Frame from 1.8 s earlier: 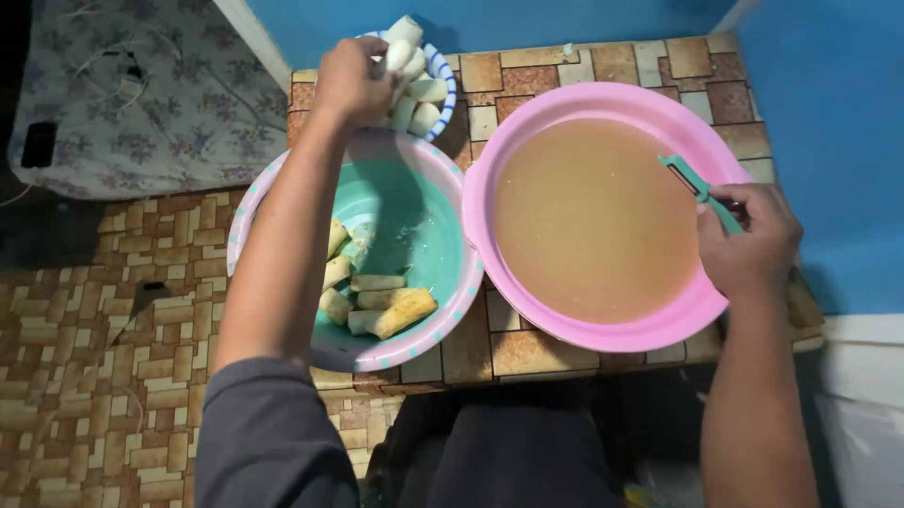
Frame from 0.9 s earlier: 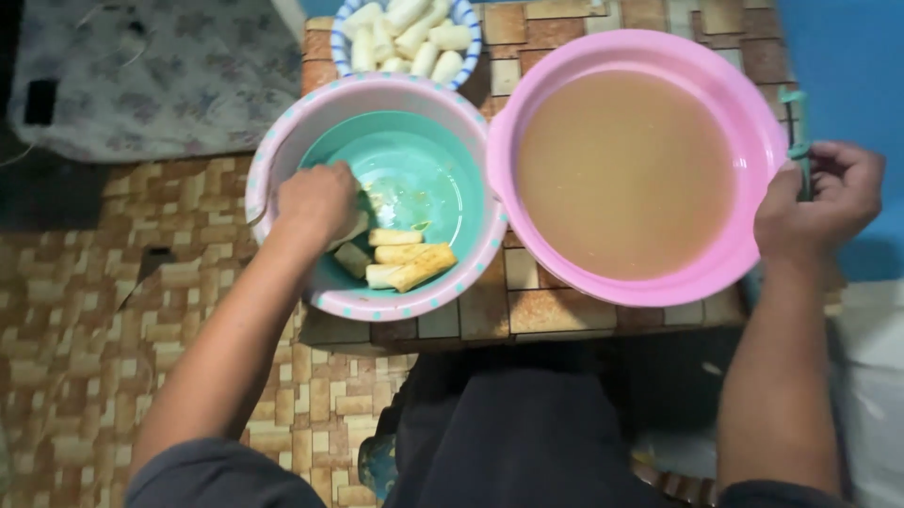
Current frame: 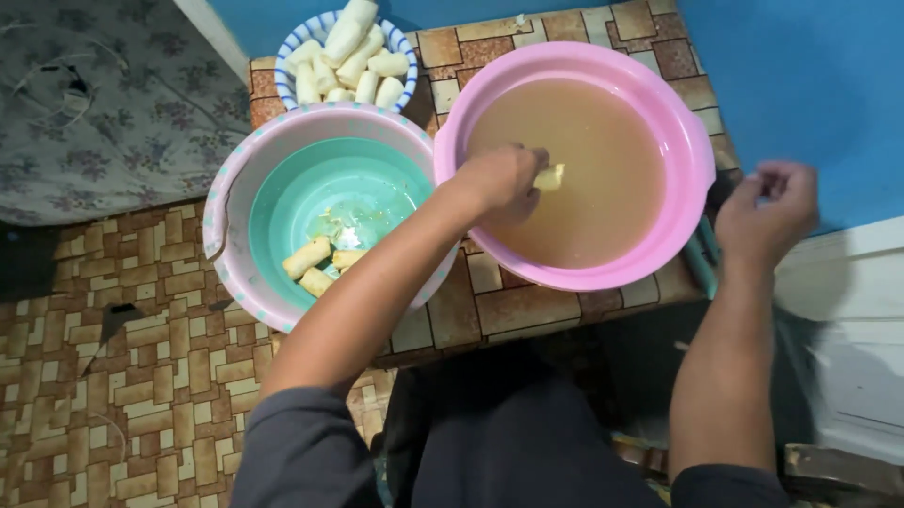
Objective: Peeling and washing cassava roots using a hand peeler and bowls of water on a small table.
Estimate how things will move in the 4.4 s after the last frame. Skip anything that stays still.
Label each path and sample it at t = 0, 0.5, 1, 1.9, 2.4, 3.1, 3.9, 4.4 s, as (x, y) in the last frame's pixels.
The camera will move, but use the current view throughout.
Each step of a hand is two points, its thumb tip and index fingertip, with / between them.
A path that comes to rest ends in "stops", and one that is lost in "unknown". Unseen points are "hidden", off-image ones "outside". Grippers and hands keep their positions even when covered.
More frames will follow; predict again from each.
left hand: (530, 190)/(535, 176) (538, 197)/(537, 190) (545, 188)/(531, 187) (537, 188)/(531, 189) (543, 188)/(536, 183) (554, 163)/(545, 154) (545, 191)/(531, 188) (551, 178)/(540, 173)
right hand: (760, 181)/(762, 168) (563, 188)/(561, 181) (540, 209)/(558, 205) (543, 190)/(562, 190) (557, 175)/(566, 182) (562, 163)/(572, 174) (554, 185)/(569, 189) (562, 156)/(565, 156)

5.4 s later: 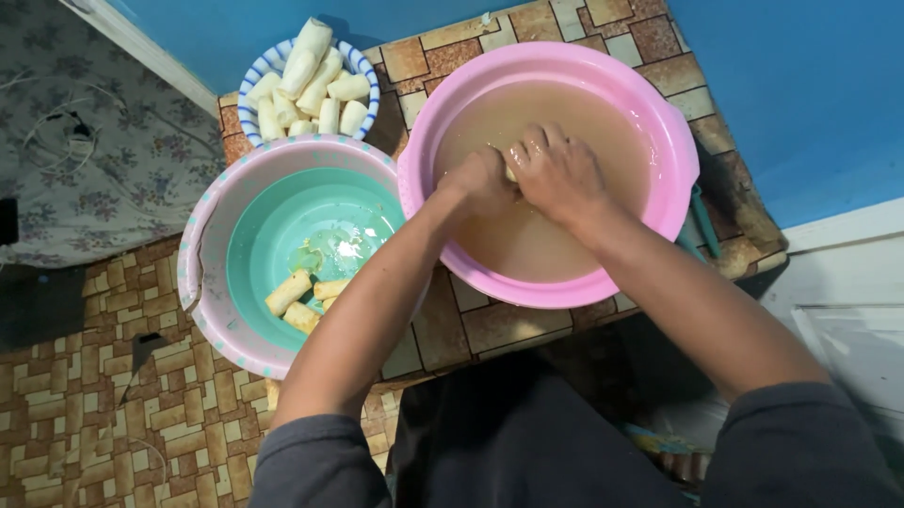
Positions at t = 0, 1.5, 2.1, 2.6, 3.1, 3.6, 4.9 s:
short pale yellow cassava piece: (511, 169) (525, 185) (514, 189) (527, 180) (518, 174) (522, 181) (531, 151)
left hand: (517, 186)/(503, 189) (508, 177)/(503, 183) (509, 203)/(496, 204) (504, 171)/(503, 160) (525, 198)/(506, 202) (496, 176)/(501, 171) (517, 121)/(513, 135)
right hand: (515, 148)/(528, 160) (542, 190)/(542, 196) (529, 191)/(534, 190) (532, 182)/(542, 187) (527, 146)/(534, 157) (526, 196)/(541, 196) (547, 117)/(549, 150)

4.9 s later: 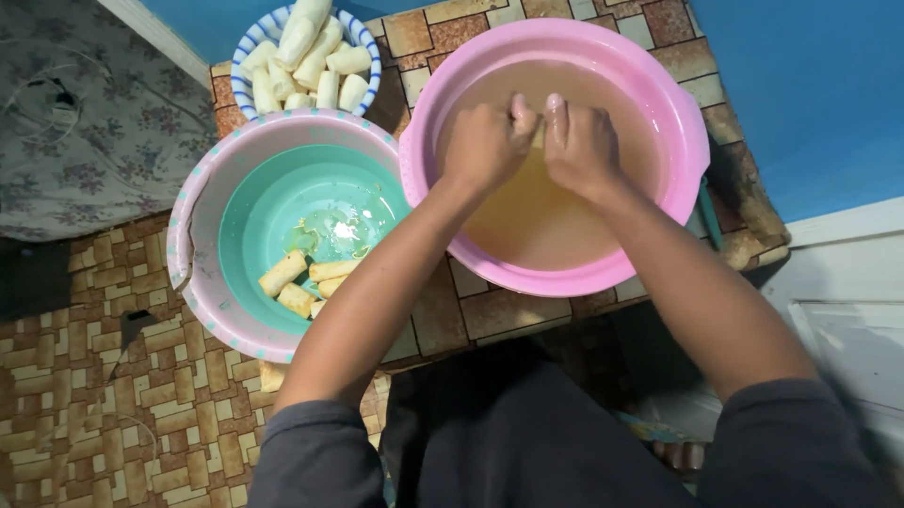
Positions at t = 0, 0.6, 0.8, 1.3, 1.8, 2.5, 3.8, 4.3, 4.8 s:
short pale yellow cassava piece: (538, 134) (547, 138) (540, 139) (533, 144) (535, 143) (532, 150) (528, 141) (537, 104) (525, 129)
left hand: (526, 102)/(520, 117) (522, 138)/(523, 131) (522, 144)/(525, 152) (532, 165)/(527, 165) (515, 134)/(519, 146) (510, 147)/(504, 155) (513, 164)/(512, 141) (534, 123)/(526, 99) (519, 91)/(505, 116)
right hand: (557, 98)/(557, 134) (554, 91)/(556, 129) (547, 103)/(558, 130) (537, 108)/(561, 129) (536, 112)/(550, 123) (533, 112)/(545, 141) (524, 138)/(534, 137) (559, 104)/(556, 84) (540, 118)/(549, 123)

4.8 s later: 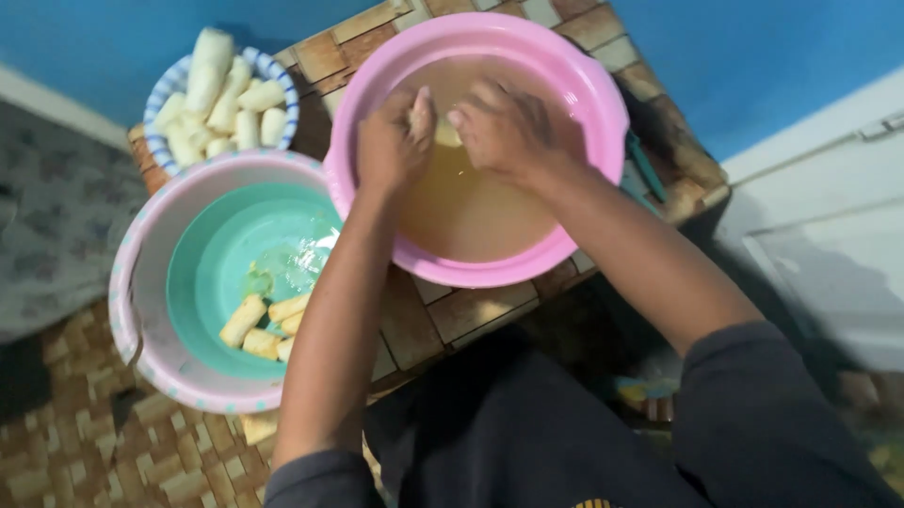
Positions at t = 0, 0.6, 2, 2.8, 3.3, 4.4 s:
teal hand peeler: (646, 167) hidden (663, 60) (453, 144) (454, 153) (472, 101)
short pale yellow cassava piece: (444, 130) (430, 123) (423, 129) (424, 127) (430, 134) (445, 164)
left hand: (426, 94)/(420, 121) (429, 89)/(417, 97) (442, 166)/(418, 82) (447, 168)/(417, 77) (451, 184)/(427, 97) (450, 217)/(449, 134)
right hand: (455, 116)/(466, 119) (480, 150)/(517, 160) (687, 84)/(671, 102) (472, 148)/(459, 137) (476, 155)/(468, 148) (496, 117)/(503, 119)

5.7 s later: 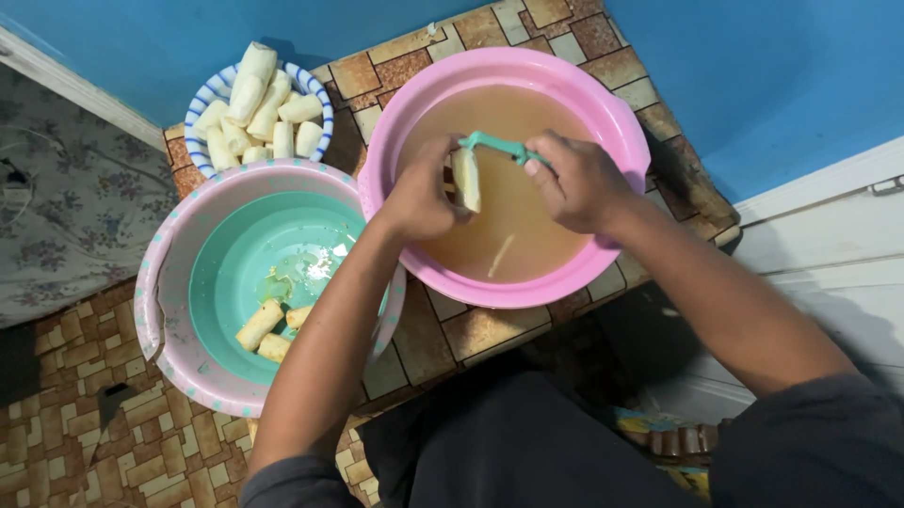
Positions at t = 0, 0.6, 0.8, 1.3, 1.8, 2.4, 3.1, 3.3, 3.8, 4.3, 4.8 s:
teal hand peeler: (506, 147) (488, 189) (500, 166) (497, 170) (504, 170) (509, 138) (515, 167) (523, 160) (484, 179) (501, 146) (487, 182)
short pale yellow cassava piece: (466, 179) (469, 170) (478, 182) (475, 183) (473, 177) (479, 190) (453, 169) (445, 164) (459, 159) (473, 177) (476, 182)
left hand: (467, 214)/(466, 142) (475, 214)/(470, 135) (472, 224)/(478, 146) (477, 228)/(485, 144) (474, 223)/(479, 139) (474, 233)/(487, 156) (457, 242)/(455, 179) (447, 199)/(433, 124) (455, 199)/(453, 117) (468, 218)/(473, 133) (469, 218)/(477, 145)
right hand: (530, 164)/(529, 161) (511, 196)/(519, 196) (525, 178)/(532, 178) (525, 182)/(532, 182) (527, 188)/(538, 190) (540, 162)/(547, 158) (522, 183)/(523, 190) (526, 175)/(512, 172) (505, 194)/(513, 185) (525, 170)/(532, 164) (513, 197)/(526, 192)

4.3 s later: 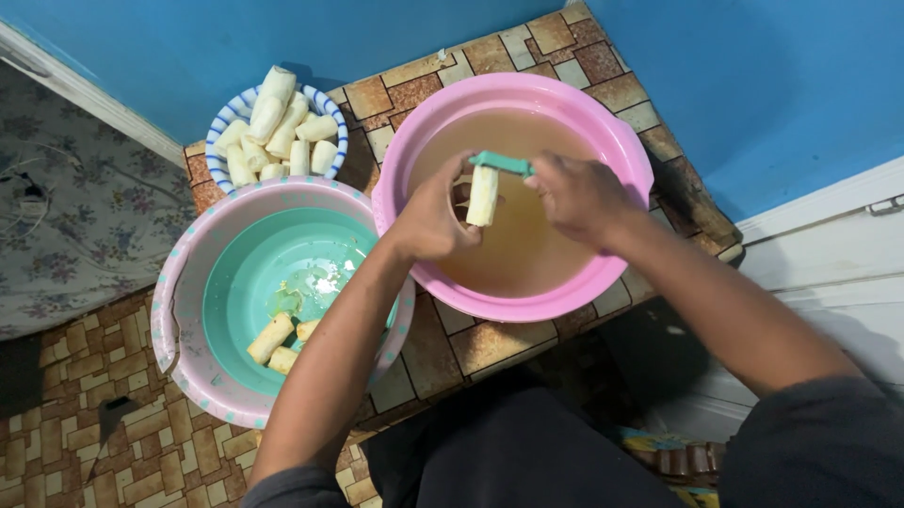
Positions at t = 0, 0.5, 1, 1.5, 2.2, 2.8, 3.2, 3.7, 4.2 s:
teal hand peeler: (510, 165) (497, 200) (498, 209) (532, 162) (548, 164) (580, 188) (531, 157) (496, 203) (504, 195)
short pale yellow cassava piece: (483, 195) (486, 200) (486, 199) (491, 203) (482, 212) (468, 196) (472, 176) (478, 182) (480, 188)
left hand: (478, 234)/(484, 153) (479, 234)/(487, 165) (477, 235)/(485, 166) (474, 238)/(462, 135) (484, 245)/(481, 179) (471, 219)/(472, 183) (477, 202)/(461, 166) (484, 216)/(466, 156) (482, 218)/(460, 140)
right hand: (533, 189)/(540, 182) (522, 214)/(534, 209) (520, 224)/(534, 219) (553, 186)/(563, 182) (564, 189)/(571, 172) (621, 202)/(619, 208) (562, 178)/(559, 164) (531, 215)/(518, 202) (537, 210)/(530, 202)

